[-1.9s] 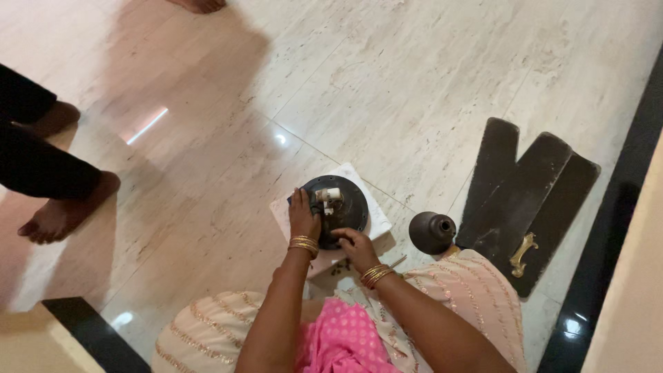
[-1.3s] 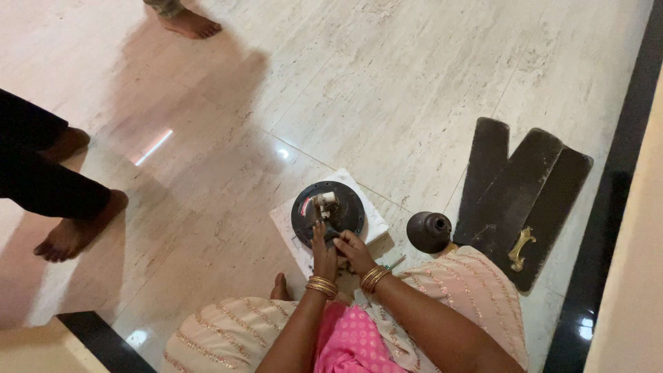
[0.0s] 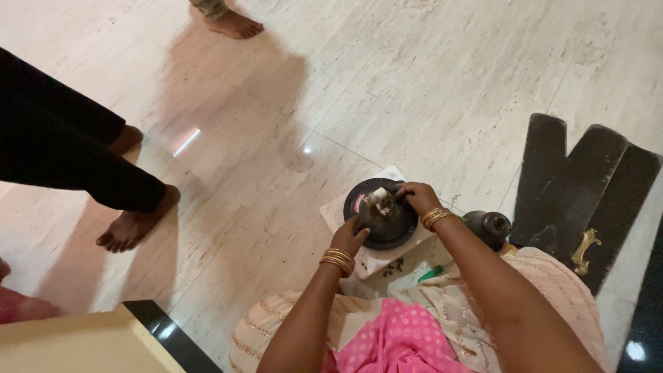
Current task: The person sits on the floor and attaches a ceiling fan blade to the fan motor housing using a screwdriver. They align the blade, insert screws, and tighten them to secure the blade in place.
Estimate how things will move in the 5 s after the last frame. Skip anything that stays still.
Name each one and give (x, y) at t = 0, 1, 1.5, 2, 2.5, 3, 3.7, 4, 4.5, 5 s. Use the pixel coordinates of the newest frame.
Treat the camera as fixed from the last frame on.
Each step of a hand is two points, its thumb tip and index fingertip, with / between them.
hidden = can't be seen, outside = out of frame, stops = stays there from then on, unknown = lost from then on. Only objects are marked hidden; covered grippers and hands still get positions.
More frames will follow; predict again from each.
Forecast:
dark blue-green cloth: (398, 193) (357, 201) (380, 224) (394, 215) (384, 204) (391, 201) (397, 209) (399, 212) (407, 220) (394, 221)
left hand: (369, 229)/(357, 214) (345, 206)/(343, 209) (356, 209)/(363, 207) (369, 217)/(378, 216) (373, 217)/(381, 224) (370, 215)/(378, 220) (371, 216)/(376, 221) (375, 220)/(372, 212) (375, 220)/(370, 214) (377, 222)/(377, 221)
right hand: (408, 197)/(399, 193) (360, 224)/(353, 214) (401, 237)/(391, 230) (408, 216)/(398, 208) (386, 213)/(381, 209) (398, 212)/(388, 206) (394, 200)/(385, 193) (403, 198)/(399, 199) (403, 225)/(408, 211) (395, 236)/(392, 219)

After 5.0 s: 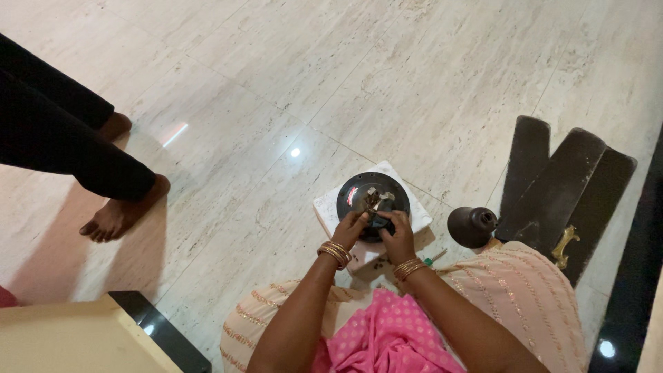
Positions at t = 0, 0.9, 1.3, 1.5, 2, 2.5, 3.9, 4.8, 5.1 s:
dark blue-green cloth: (382, 216) (369, 186) (378, 193) (382, 203) (438, 194) (406, 208) (432, 190) (433, 197) (433, 197)
left hand: (366, 215)/(365, 215) (365, 213)/(365, 212) (365, 215)/(364, 211) (365, 219)/(363, 213) (374, 229)/(365, 227) (372, 242)/(363, 233) (368, 245)/(361, 236) (354, 217)/(354, 227) (302, 208)/(348, 193)
right hand: (383, 230)/(381, 214) (370, 201)/(365, 192) (382, 210)/(373, 194) (392, 221)/(377, 211) (437, 207)/(435, 194) (413, 223)/(403, 213) (428, 205)/(436, 183) (407, 216)/(401, 200) (407, 217)/(403, 200)

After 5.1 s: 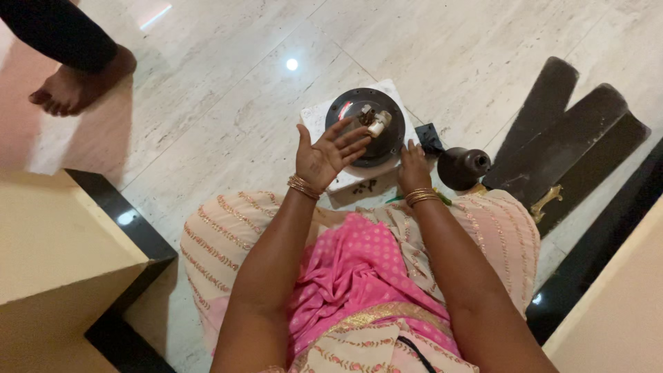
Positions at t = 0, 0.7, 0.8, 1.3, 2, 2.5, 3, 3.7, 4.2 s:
dark brown fan blade: (570, 143) (570, 143) (570, 143) (570, 143) (596, 154) (627, 142) (624, 56) (306, 123) (264, 140)
left hand: (296, 125)/(349, 120) (303, 128)/(344, 131) (303, 133)/(335, 140) (300, 141)/(324, 150) (300, 141)/(323, 151) (302, 138)/(323, 146) (284, 132)/(300, 137) (323, 172)/(326, 162) (298, 152)/(299, 155)
right hand: (403, 164)/(403, 146) (406, 167)/(419, 144) (412, 162)/(426, 143) (547, 172)/(554, 169) (514, 212)/(520, 210) (565, 187)/(558, 185) (523, 161)/(518, 155) (380, 158)/(364, 162) (408, 167)/(398, 167)

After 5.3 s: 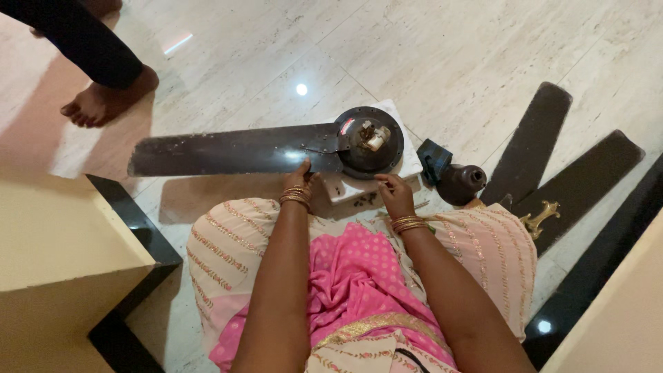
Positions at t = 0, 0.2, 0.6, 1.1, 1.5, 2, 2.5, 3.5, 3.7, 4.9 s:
dark brown fan blade: (238, 152) (246, 159) (267, 164) (277, 164) (274, 161) (277, 152) (268, 149) (247, 168) (246, 169) (254, 171)
left hand: (308, 159)/(305, 163) (307, 158)/(303, 162) (318, 161)/(321, 162) (325, 161)/(329, 161) (323, 159)/(328, 160) (325, 151)/(330, 152) (318, 150)/(324, 151) (305, 171)/(304, 175) (304, 169)/(308, 176) (349, 201)/(342, 202)
right hand: (379, 182)/(376, 177) (383, 181)/(380, 174) (386, 183)/(400, 160) (406, 171)/(405, 145) (405, 172)/(403, 143) (401, 177)/(401, 148) (399, 178)/(399, 151) (393, 176)/(400, 150) (391, 176)/(398, 150) (357, 211)/(359, 210)

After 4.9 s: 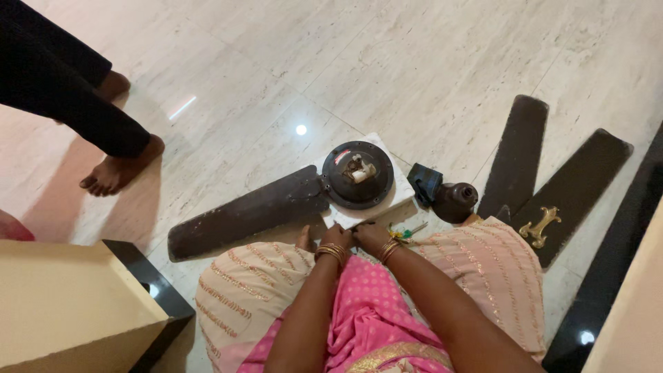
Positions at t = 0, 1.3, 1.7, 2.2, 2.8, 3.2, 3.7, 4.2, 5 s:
small dark screw: hidden hidden hidden hidden (366, 211) (368, 211) (366, 211) (364, 210) (332, 188)
left hand: (348, 231)/(342, 233) (363, 246)/(357, 237) (361, 250)/(353, 246) (360, 236)/(361, 230) (306, 181)/(310, 185) (304, 183)/(311, 185) (315, 187)/(319, 190) (321, 188)/(325, 191) (320, 172)/(332, 177)
right hand: (358, 240)/(360, 239) (359, 240)/(358, 236) (365, 245)/(366, 240) (360, 239)/(356, 229) (368, 216)/(369, 210) (368, 215)/(370, 209) (368, 214)/(369, 208) (366, 213)/(367, 208) (337, 193)/(337, 187)

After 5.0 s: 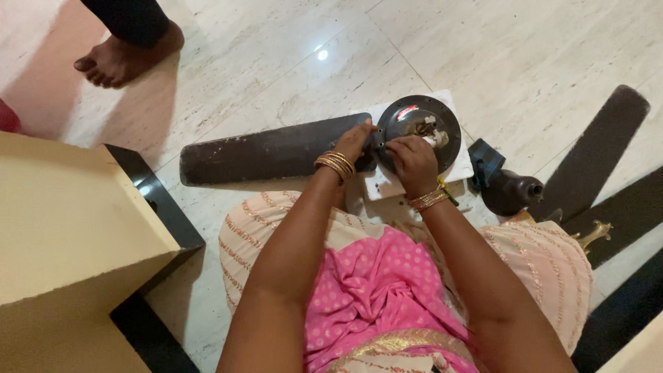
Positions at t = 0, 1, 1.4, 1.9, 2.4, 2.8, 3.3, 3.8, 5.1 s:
left hand: (368, 122)/(375, 130) (365, 119)/(365, 128) (364, 120)/(365, 130) (366, 122)/(366, 127) (368, 122)/(370, 132) (370, 125)/(374, 137) (372, 124)/(375, 143) (370, 123)/(376, 140) (371, 147)/(371, 143)
right hand: (389, 152)/(391, 145) (380, 142)/(380, 141) (379, 143)/(379, 142) (383, 142)/(382, 143) (382, 145)/(382, 145) (379, 146)/(383, 144) (377, 146)/(379, 144) (427, 163)/(421, 155) (437, 218)/(434, 216)

